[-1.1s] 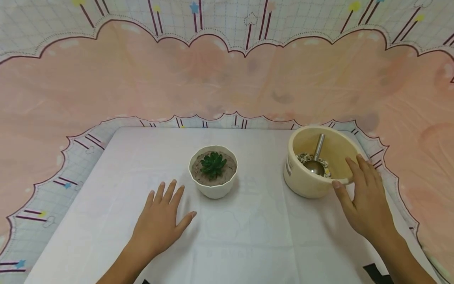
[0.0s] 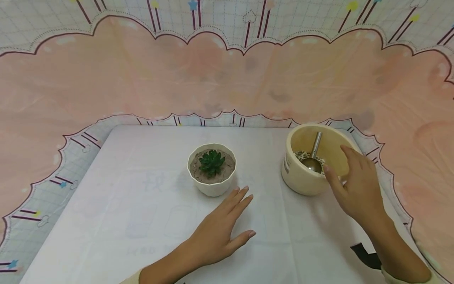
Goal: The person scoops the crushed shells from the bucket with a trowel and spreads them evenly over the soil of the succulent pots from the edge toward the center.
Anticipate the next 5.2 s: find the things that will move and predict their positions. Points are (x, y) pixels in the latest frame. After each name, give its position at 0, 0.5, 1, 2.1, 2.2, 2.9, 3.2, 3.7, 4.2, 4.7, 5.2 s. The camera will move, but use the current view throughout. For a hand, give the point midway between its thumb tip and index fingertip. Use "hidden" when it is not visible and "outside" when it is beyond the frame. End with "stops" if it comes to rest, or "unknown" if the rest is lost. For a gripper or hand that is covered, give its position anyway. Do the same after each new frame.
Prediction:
metal scoop trowel: (313, 160) (313, 160) (313, 160) (313, 160) (313, 160) (316, 163) (318, 155) (326, 140) (321, 146) (318, 150) (315, 148)
left hand: (249, 213) (270, 195) (277, 174) (293, 155) (293, 155) unknown
right hand: (328, 156) (320, 150) (314, 145) (308, 149) (307, 149) (310, 149) (321, 137) (332, 124) (324, 135) stops

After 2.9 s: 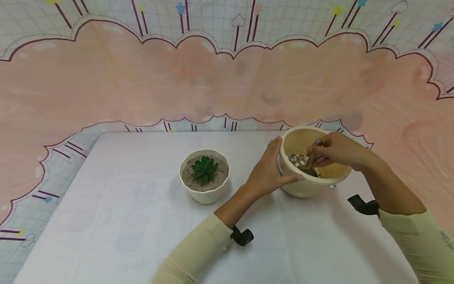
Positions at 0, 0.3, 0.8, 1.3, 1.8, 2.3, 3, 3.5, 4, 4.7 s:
metal scoop trowel: (309, 165) (311, 156) (318, 141) (313, 147) (310, 152) (307, 149) (303, 150) (298, 156) (299, 161) (300, 162)
right hand: (302, 151) (313, 138) (323, 126) (315, 137) (313, 140) (312, 137) (307, 136) (302, 141) (300, 148) (302, 148)

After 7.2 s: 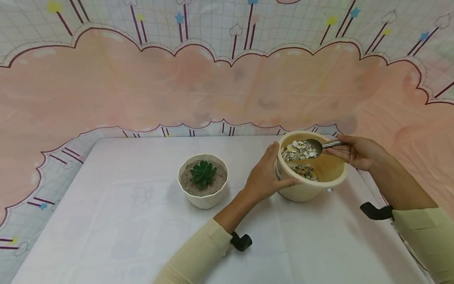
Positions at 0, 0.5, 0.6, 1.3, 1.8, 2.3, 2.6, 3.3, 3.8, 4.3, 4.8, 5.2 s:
metal scoop trowel: (309, 148) (314, 144) (315, 143) (322, 140) (320, 140) (310, 139) (303, 137) (282, 139) (261, 147) (252, 150) (250, 153) (247, 155)
left hand: (282, 161) (283, 160) (283, 160) (283, 159) (283, 161) (279, 157) (270, 153) (248, 149) (222, 152) (205, 158) (196, 168) (193, 173)
right hand: (329, 137) (332, 136) (334, 136) (342, 135) (341, 137) (331, 134) (325, 132) (302, 130) (281, 135) (271, 138) (268, 140) (265, 140)

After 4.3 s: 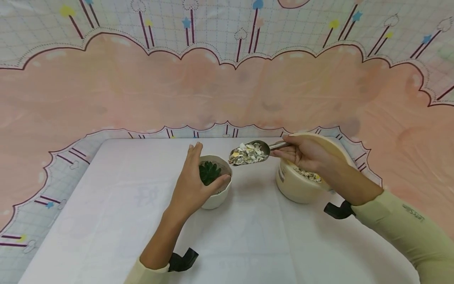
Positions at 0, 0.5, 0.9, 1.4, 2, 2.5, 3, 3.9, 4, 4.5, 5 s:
metal scoop trowel: (256, 151) (254, 154) (251, 156) (247, 158) (247, 158) (247, 157) (248, 157) (247, 153) stops
left hand: (210, 159) (201, 168) (198, 174) (198, 177) unknown
right hand: (275, 140) (272, 141) (269, 142) (265, 142) (265, 141) (265, 141) (265, 141) (267, 137) stops

